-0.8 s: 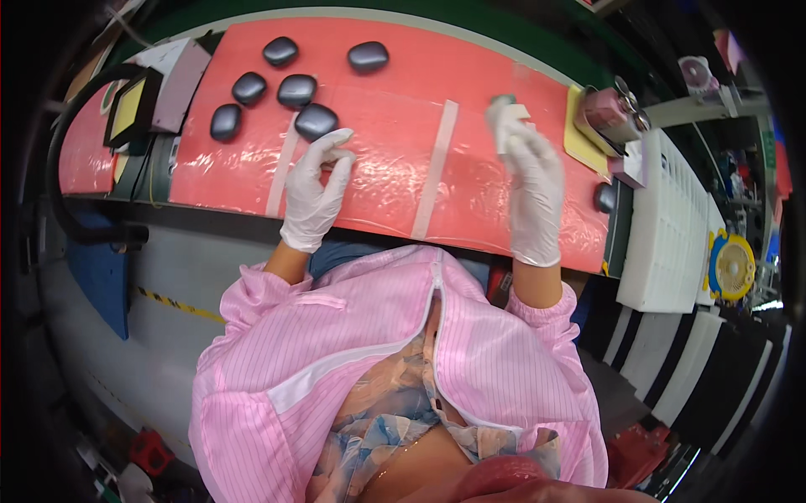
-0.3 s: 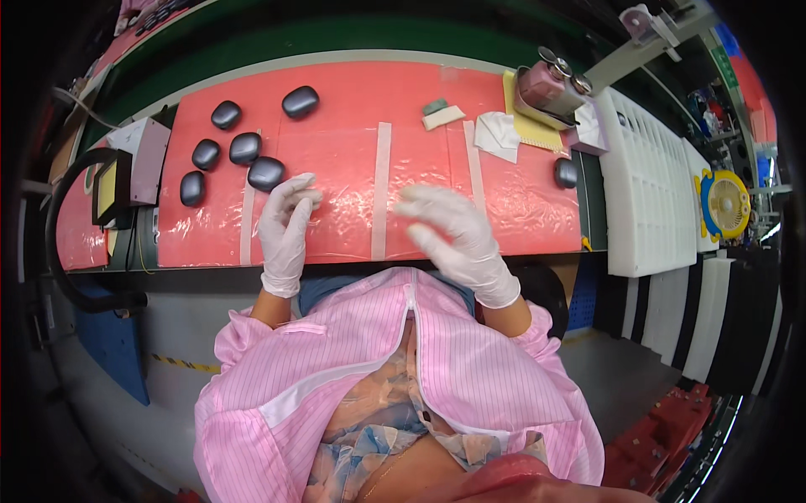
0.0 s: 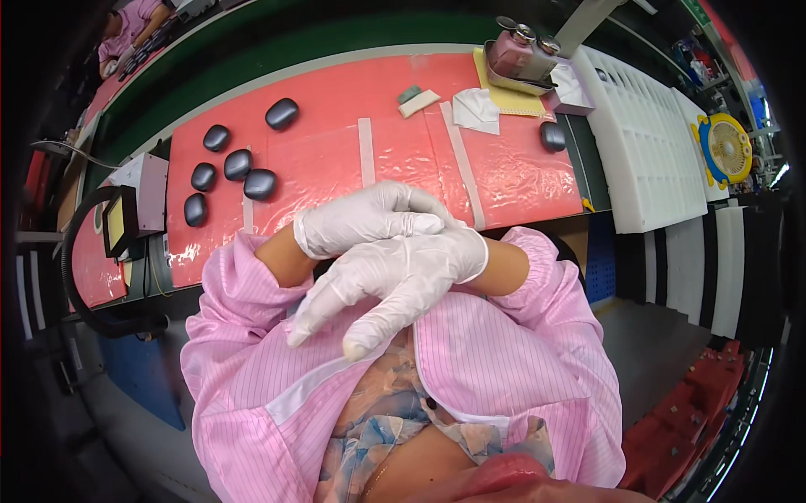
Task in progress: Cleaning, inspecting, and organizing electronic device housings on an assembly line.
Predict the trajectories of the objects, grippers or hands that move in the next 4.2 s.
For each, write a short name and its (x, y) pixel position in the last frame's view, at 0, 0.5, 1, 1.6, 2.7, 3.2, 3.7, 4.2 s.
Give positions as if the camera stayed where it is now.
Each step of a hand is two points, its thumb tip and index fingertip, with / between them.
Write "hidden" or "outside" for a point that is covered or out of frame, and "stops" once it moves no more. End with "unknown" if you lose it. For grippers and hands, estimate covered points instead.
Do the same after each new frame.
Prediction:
crumpled white gloves: hidden hidden hidden hidden (394, 201) (386, 195) (379, 230) (406, 161)
left hand: (433, 223)/(458, 224) (463, 226)/(452, 229) (441, 245)/(393, 224) (422, 222)/(407, 217) (381, 239)/(358, 225) (381, 234)/(370, 215) (348, 218)/(345, 225) (275, 128)/(351, 118)
right hand: (349, 360)/(299, 336) (347, 344)/(311, 316) (371, 311)/(378, 300) (434, 225)/(441, 226) (390, 212)/(383, 208) (372, 212)/(377, 201) (382, 248)/(374, 240) (425, 147)/(392, 147)

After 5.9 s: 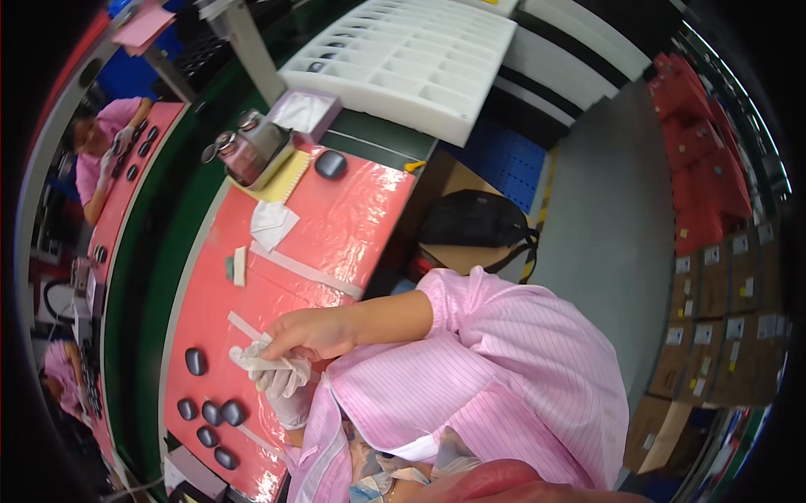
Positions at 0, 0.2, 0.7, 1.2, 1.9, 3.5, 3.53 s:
crumpled white gloves: (272, 365) (281, 341) (274, 353) (254, 343) (261, 239) hidden hidden
left hand: (285, 360)/(280, 352) (271, 337)/(274, 324) (253, 358)/(261, 347) (221, 308)/(225, 293) (282, 399)/(264, 377) (306, 418)/(304, 421) (305, 417)/(302, 421)
right hand: (265, 347)/(255, 363) (269, 328)/(260, 341) (278, 344)/(274, 352) (277, 364)/(267, 347) (234, 217)/(231, 222) (278, 320)/(278, 322) (278, 321)/(278, 322)

